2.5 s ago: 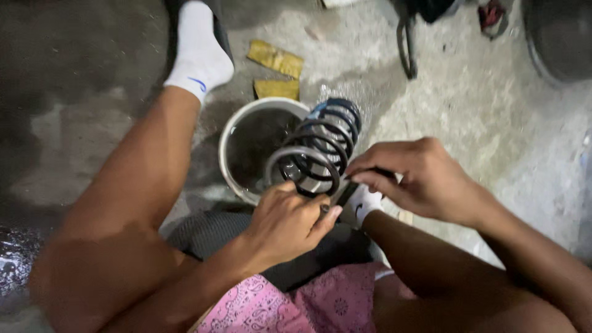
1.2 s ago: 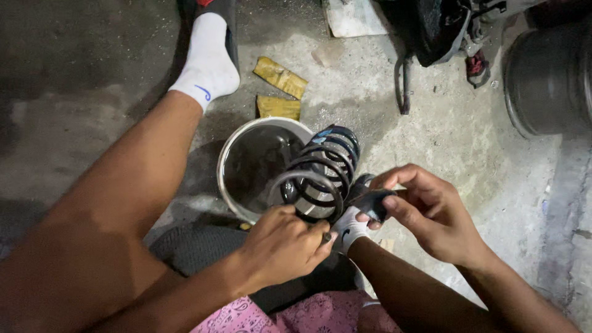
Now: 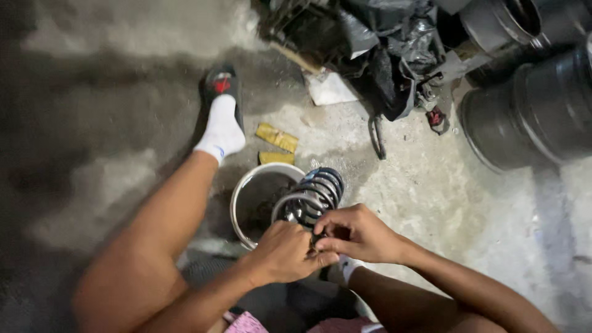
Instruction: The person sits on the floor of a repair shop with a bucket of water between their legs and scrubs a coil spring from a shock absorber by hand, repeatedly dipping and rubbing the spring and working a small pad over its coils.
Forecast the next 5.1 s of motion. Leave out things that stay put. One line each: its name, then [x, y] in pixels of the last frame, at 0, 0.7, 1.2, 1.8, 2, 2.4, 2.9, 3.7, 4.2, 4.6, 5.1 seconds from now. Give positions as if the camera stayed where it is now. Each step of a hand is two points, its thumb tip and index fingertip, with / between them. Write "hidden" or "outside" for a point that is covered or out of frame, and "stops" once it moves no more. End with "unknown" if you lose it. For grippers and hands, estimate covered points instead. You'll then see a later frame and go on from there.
black metal coil spring: [310, 199] [299, 199] [303, 198] [299, 202] [299, 202] [297, 201] [279, 205] [289, 217] [280, 213] [281, 211] [299, 210]
small dark scrubbing pad: [319, 240] [309, 235] [311, 213] [314, 198] [315, 199] [315, 205] [345, 215] [344, 228] [339, 226] [333, 230] [332, 228]
left hand: [334, 259]/[302, 257] [301, 242]/[284, 244] [309, 238]/[288, 248] [318, 240]/[299, 247] [323, 238]/[304, 246] [318, 240]/[300, 246] [259, 265]/[235, 266] [270, 205]/[273, 200] [257, 195]/[249, 195] [269, 197]/[250, 210] [283, 225]/[277, 218]
right hand: [323, 245]/[320, 234] [310, 250]/[301, 240] [309, 218]/[305, 213] [303, 210]/[300, 196] [299, 210]/[306, 202] [309, 220]/[296, 204] [335, 227]/[323, 206] [332, 238]/[323, 224] [328, 233]/[319, 223] [329, 238]/[319, 228] [336, 239]/[325, 230]

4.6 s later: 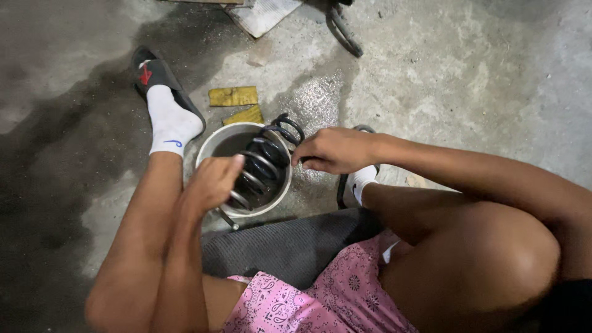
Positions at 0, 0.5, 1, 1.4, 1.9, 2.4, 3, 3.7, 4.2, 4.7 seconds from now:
black metal coil spring: [262, 164] [271, 155] [272, 160] [269, 153] [274, 157] [271, 159] [268, 144] [268, 153] [271, 156] [267, 158]
small dark scrubbing pad: [308, 160] [308, 158] [316, 158] [320, 152] [323, 150] [326, 149] [323, 120] [322, 135] [316, 129] [314, 143]
left hand: [240, 158]/[233, 177] [260, 178]/[254, 174] [252, 165]/[243, 176] [263, 167]/[256, 174] [261, 178]/[253, 185] [266, 178]/[253, 185] [251, 158]/[247, 164] [249, 157]/[238, 173] [248, 142]/[250, 157] [254, 165]/[248, 142]
right hand: [306, 170]/[294, 164] [317, 167]/[302, 163] [318, 163]/[314, 159] [321, 158]/[318, 153] [322, 159]/[324, 155] [327, 153]/[326, 151] [321, 129]/[317, 123] [318, 144]/[313, 137] [312, 137]/[306, 130] [311, 153]/[304, 134]

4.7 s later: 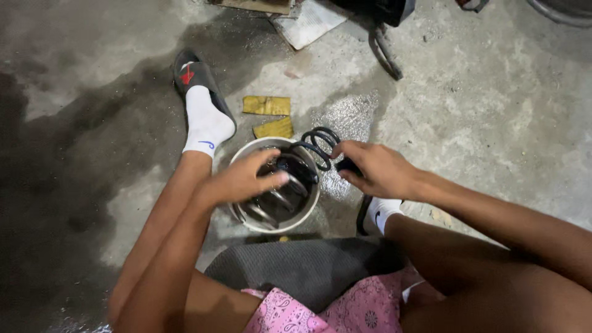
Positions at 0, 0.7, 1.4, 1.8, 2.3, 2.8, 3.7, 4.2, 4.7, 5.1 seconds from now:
black metal coil spring: [295, 173] [300, 179] [310, 177] [309, 172] [306, 172] stops
small dark scrubbing pad: [348, 166] [309, 166] hidden hidden hidden hidden [322, 183] [336, 192] [334, 185] [335, 183]
left hand: [282, 179]/[277, 154] [305, 176]/[291, 147] [292, 173]/[292, 169] [311, 225]/[301, 200] [309, 238]/[304, 197] [294, 241]/[291, 207] [299, 198]/[288, 203] stops
right hand: [343, 176]/[339, 155] [307, 161]/[301, 151] [295, 150]/[283, 148] [288, 187]/[292, 184] [320, 167]/[299, 159] [330, 187]/[315, 158] [342, 200]/[323, 169] [339, 197]/[341, 187] [329, 182]/[333, 177] [328, 182]/[335, 178]

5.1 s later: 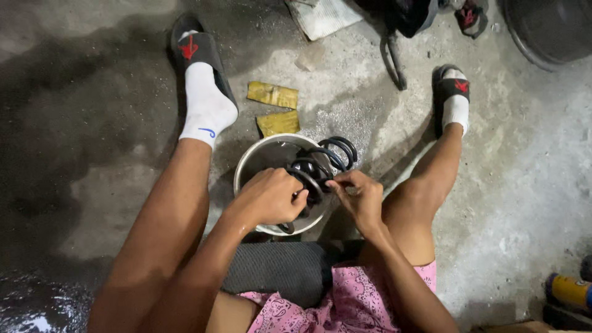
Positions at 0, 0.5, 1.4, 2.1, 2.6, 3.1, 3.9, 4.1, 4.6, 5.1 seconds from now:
small dark scrubbing pad: [337, 186] [324, 167] [330, 180] [338, 183] [324, 173] [319, 163] [331, 175] [333, 178] [340, 185] [325, 176]
right hand: [330, 184]/[338, 181] [320, 168]/[322, 157] [329, 178]/[335, 173] [337, 184]/[343, 181] [318, 169]/[324, 165] [312, 164]/[318, 163] [318, 169]/[320, 164] [335, 184]/[341, 180] [342, 189]/[345, 181] [324, 174]/[328, 170]

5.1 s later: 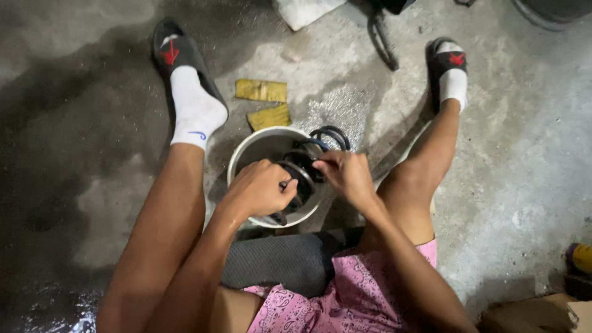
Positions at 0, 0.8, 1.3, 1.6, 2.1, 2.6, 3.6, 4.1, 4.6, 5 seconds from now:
left hand: [295, 185]/[283, 189] [295, 186]/[282, 191] [294, 183]/[282, 188] [293, 181]/[281, 185] [293, 180]/[280, 183] [294, 175]/[281, 179] [300, 175]/[286, 178] [298, 177]/[286, 179] [289, 175]/[275, 179] [285, 175]/[273, 177]
right hand: [318, 165]/[322, 160] [303, 153]/[304, 148] [295, 150]/[299, 150] [305, 154]/[304, 150] [297, 148]/[301, 148] [295, 143]/[299, 141] [327, 160]/[329, 154] [315, 159]/[316, 151] [304, 158]/[305, 151] [305, 161]/[307, 154]

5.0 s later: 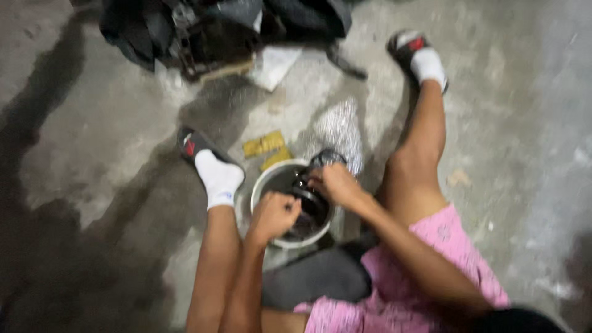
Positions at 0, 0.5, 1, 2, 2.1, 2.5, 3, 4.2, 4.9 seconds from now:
black metal coil spring: [306, 190] [307, 191] [309, 196] [308, 194] [310, 198] [311, 196] [312, 186] [312, 183] [325, 188]
left hand: [300, 204]/[293, 209] [300, 204]/[294, 210] [304, 205]/[296, 212] [302, 201]/[298, 206] [304, 202]/[298, 209] [305, 199]/[299, 206] [307, 197]/[302, 202] [311, 190]/[304, 189] [322, 206]/[313, 191]
right hand: [315, 186]/[315, 179] [306, 179]/[309, 176] [307, 184]/[308, 177] [323, 188]/[306, 176] [326, 191]/[308, 178] [321, 186]/[310, 178] [331, 186]/[315, 174] [291, 171]/[284, 172] [311, 194]/[311, 195]

